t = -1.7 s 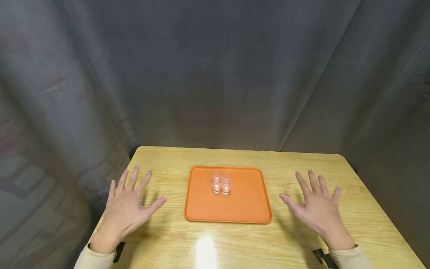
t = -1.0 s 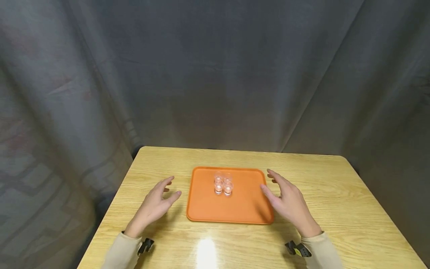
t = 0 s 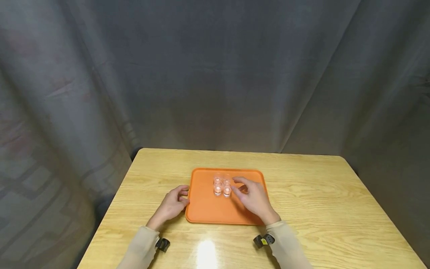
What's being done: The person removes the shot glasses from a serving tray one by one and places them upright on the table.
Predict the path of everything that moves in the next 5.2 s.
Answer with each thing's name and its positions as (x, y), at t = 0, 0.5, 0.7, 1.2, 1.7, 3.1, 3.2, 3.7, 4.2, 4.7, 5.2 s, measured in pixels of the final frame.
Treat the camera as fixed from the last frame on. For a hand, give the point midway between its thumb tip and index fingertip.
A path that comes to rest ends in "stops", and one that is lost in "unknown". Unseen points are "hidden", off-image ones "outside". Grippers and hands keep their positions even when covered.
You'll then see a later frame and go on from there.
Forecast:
clear shot glass: (227, 191) (228, 191) (227, 190) (227, 191) (235, 188) (270, 178) (273, 178) (287, 183) (290, 184) stops
right hand: (234, 185) (229, 191) (229, 192) (230, 193) (238, 187) (275, 178) (279, 178) (294, 182) (297, 184) (297, 183) (299, 179)

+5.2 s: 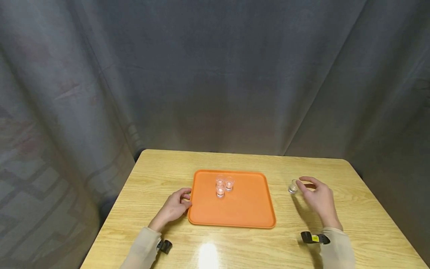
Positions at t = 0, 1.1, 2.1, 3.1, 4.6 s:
clear shot glass: (229, 185) (229, 185) (230, 185) (229, 186) (243, 186)
right hand: (303, 181) (249, 182) (231, 186) (230, 187) (246, 185)

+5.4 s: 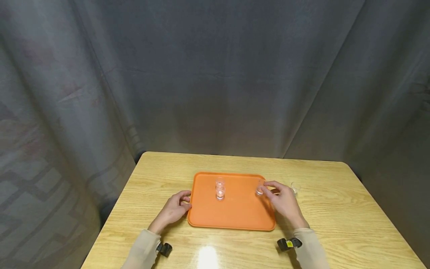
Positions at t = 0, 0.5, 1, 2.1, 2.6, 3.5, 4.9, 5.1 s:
clear shot glass: (260, 189) (272, 191) (283, 194) (291, 195) stops
right hand: (265, 189) (278, 191) (289, 194) (297, 194) (301, 192) (271, 195) (232, 192) (228, 193)

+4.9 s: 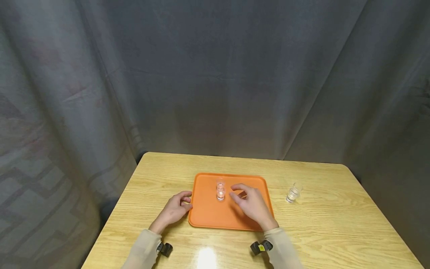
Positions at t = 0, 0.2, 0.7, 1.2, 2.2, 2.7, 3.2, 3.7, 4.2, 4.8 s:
clear shot glass: (220, 194) (220, 194) (220, 194) (219, 195) (219, 197) (220, 196) (223, 196) (233, 196) (245, 195) (263, 195)
right hand: (233, 193) (229, 194) (223, 195) (222, 197) (222, 198) (223, 197) (226, 196) (237, 195) (250, 194) (269, 194)

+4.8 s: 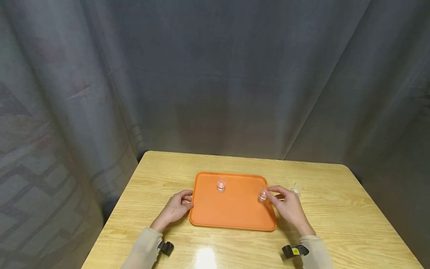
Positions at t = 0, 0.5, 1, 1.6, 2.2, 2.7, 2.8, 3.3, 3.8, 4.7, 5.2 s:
clear shot glass: (263, 194) (279, 196) (287, 198) (301, 195) (305, 196) hidden hidden hidden (306, 195) stops
right hand: (269, 194) (286, 196) (296, 197) (302, 196) (299, 195) (303, 193) (303, 192) (295, 191) (279, 189) (256, 188) (246, 187)

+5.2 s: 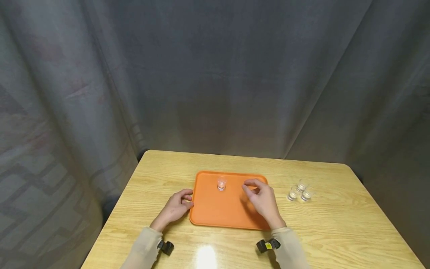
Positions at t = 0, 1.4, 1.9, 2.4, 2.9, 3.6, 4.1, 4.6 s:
clear shot glass: (221, 185) (221, 185) (221, 185) (222, 185) (222, 186) (227, 188) (235, 190) (248, 190)
right hand: (246, 187) (226, 189) (226, 184) (224, 185) (224, 188) (230, 188) (238, 189) (253, 189)

